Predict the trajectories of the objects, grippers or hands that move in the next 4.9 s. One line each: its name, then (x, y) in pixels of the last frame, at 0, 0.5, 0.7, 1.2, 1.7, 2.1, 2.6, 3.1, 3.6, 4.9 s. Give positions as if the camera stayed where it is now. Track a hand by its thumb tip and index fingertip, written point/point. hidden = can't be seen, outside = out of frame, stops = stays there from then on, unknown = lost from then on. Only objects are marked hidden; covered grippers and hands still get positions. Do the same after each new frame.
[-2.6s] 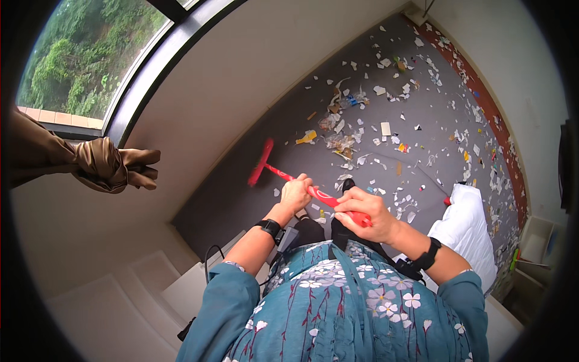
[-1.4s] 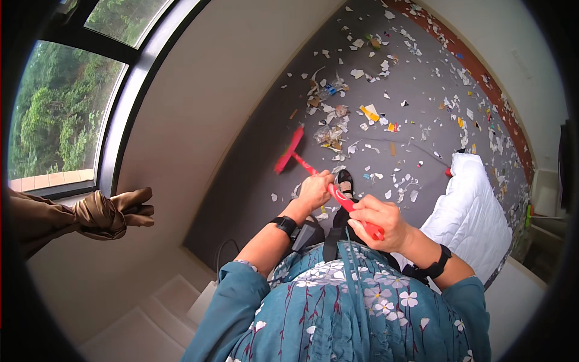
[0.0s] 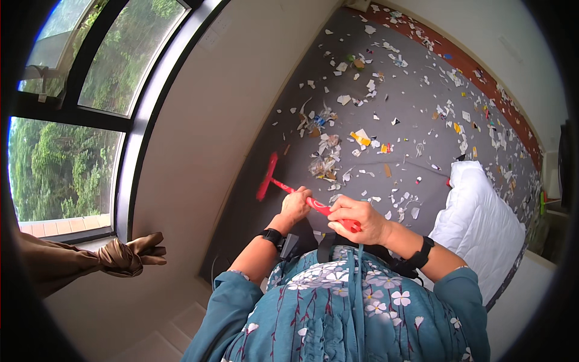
red broom: (288, 189) (296, 152) (263, 150) (261, 131) (227, 135) (254, 112) (240, 105) (244, 108) (276, 108) (276, 214)
left hand: (314, 200)/(311, 198) (332, 180)/(326, 174) (306, 176)/(301, 171) (300, 155)/(298, 152) (273, 149)/(272, 146) (295, 131)/(292, 131) (286, 114)/(284, 115) (293, 125)/(288, 128) (316, 137)/(310, 137) (271, 221)/(270, 213)
right hand: (334, 226)/(332, 220) (309, 211)/(306, 202) (279, 198)/(276, 188) (256, 165)/(255, 159) (241, 144)/(239, 138) (247, 143)/(244, 136) (252, 107)/(251, 102) (256, 123)/(252, 114) (255, 153)/(251, 143) (265, 257)/(266, 248)

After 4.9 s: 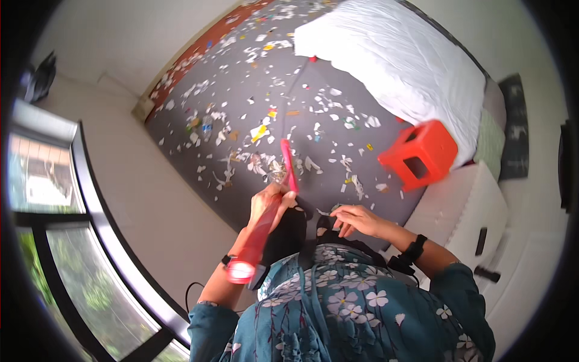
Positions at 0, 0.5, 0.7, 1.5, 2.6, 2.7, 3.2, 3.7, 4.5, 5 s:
red broom: (284, 186) (370, 231) (360, 240) (327, 211) (332, 239) (334, 253) (318, 224) (339, 244) (344, 233) (308, 200)
left hand: (291, 191)/(283, 194) (341, 241)/(341, 238) (329, 253)/(334, 247) (267, 246)/(272, 238) (287, 268)/(294, 260) (290, 274)/(297, 268) (281, 279)/(290, 266) (310, 249)/(315, 249) (306, 253)/(312, 253) (286, 243)/(286, 242)
right hand: (336, 212)/(329, 213) (353, 221)/(344, 223) (342, 230)/(340, 235) (300, 201)/(298, 204) (296, 221)/(297, 226) (301, 235)/(301, 239) (282, 210)/(280, 213) (312, 225)/(312, 227) (318, 222)/(319, 224) (276, 193)/(278, 198)

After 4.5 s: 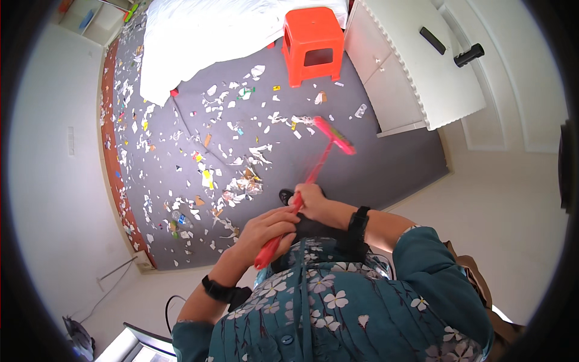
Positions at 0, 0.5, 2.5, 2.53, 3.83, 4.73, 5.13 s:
red broom: (311, 178) (253, 196) (377, 111) (377, 111) (349, 94) (336, 92) (330, 106)
pile of paper scraps and wrappers: (243, 186) (239, 183) (263, 148) stops
left hand: (290, 235)/(292, 230) (263, 250)/(258, 251) (362, 115)/(370, 112) (360, 114)/(369, 110) (334, 113)/(343, 106) (324, 116)/(332, 107) (334, 138)/(339, 126)
right hand: (293, 189)/(296, 189) (242, 212)/(246, 213) (355, 120)/(354, 122) (352, 120)/(352, 123) (326, 108)/(327, 111) (315, 107)/(316, 108) (306, 131)/(308, 133)

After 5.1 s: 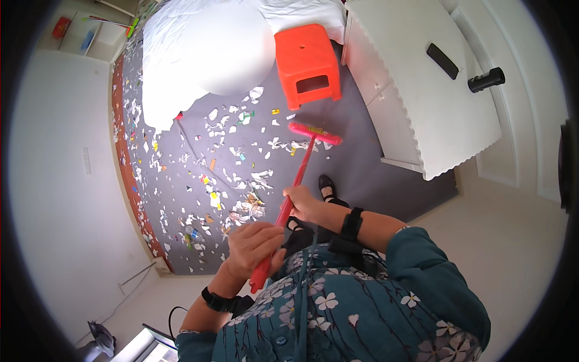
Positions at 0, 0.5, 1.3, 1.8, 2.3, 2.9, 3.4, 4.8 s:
red broom: (298, 180) (322, 180) (294, 194) (208, 226) (257, 199) (226, 165) (244, 147) (202, 221)
pile of paper scraps and wrappers: (246, 208) (246, 208) (246, 208) (217, 215) (253, 192) stops
left hand: (279, 244)/(282, 236) (293, 235)/(299, 228) (269, 254)/(265, 255) (209, 283)/(202, 286) (230, 252)/(225, 251) (195, 211)/(193, 207) (208, 195)/(205, 189) (199, 277)/(190, 277)
right hand: (283, 191)/(286, 193) (304, 185)/(306, 188) (280, 203)/(282, 204) (212, 234)/(215, 233) (262, 197)/(266, 198) (227, 178)/(230, 177) (243, 161)/(244, 162) (213, 226)/(215, 224)

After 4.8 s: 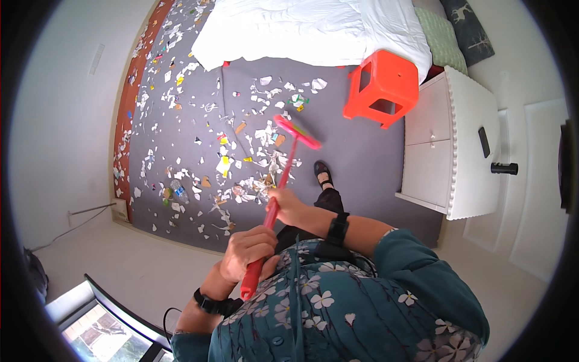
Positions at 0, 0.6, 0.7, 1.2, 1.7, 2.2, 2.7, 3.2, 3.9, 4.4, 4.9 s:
red broom: (282, 184) (255, 194) (263, 195) (338, 183) (304, 200) (277, 208) (306, 189) (253, 207) (267, 194) (310, 143) (275, 115)
pile of paper scraps and wrappers: (261, 177) (257, 178) (263, 177) (263, 177) (263, 177) (255, 181) (246, 190) (236, 184) (245, 164) (245, 164) (250, 134)
left hand: (278, 256)/(269, 254) (247, 259)/(241, 260) (252, 260)/(246, 261) (308, 223)/(308, 218) (288, 260)/(293, 255) (283, 272)/(278, 274) (286, 245)/(283, 247) (255, 282)/(245, 282) (257, 261)/(251, 262) (276, 190)/(280, 182) (257, 136)/(261, 133)
right hand: (267, 194)/(269, 193) (249, 204)/(250, 204) (254, 204)/(255, 204) (324, 186)/(325, 185) (282, 209)/(282, 210) (259, 221)/(260, 220) (287, 197)/(287, 195) (243, 219)/(244, 218) (255, 197)/(258, 197) (290, 155)/(294, 152) (256, 142)/(256, 142)

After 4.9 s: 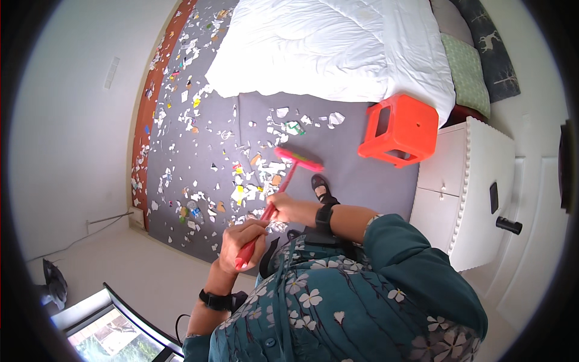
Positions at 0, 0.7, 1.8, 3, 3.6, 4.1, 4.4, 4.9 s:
red broom: (281, 189) (321, 164) (292, 153) (266, 167) (287, 148) (257, 174) (270, 142) (215, 189)
pile of paper scraps and wrappers: (261, 185) (262, 172) (262, 172) (255, 174) (253, 177) (253, 177) (253, 177) (233, 180)
left hand: (260, 236)/(263, 234) (287, 201)/(293, 197) (261, 177)/(263, 179) (263, 210)/(260, 208) (269, 184)/(272, 180) (243, 228)/(242, 222) (252, 188)/(249, 182) (208, 228)/(205, 227)
right hand: (266, 202)/(266, 200) (301, 171)/(305, 172) (272, 166)/(274, 166) (250, 190)/(252, 191) (277, 162)/(278, 161) (251, 190)/(252, 192) (271, 164)/(269, 159) (222, 205)/(225, 204)

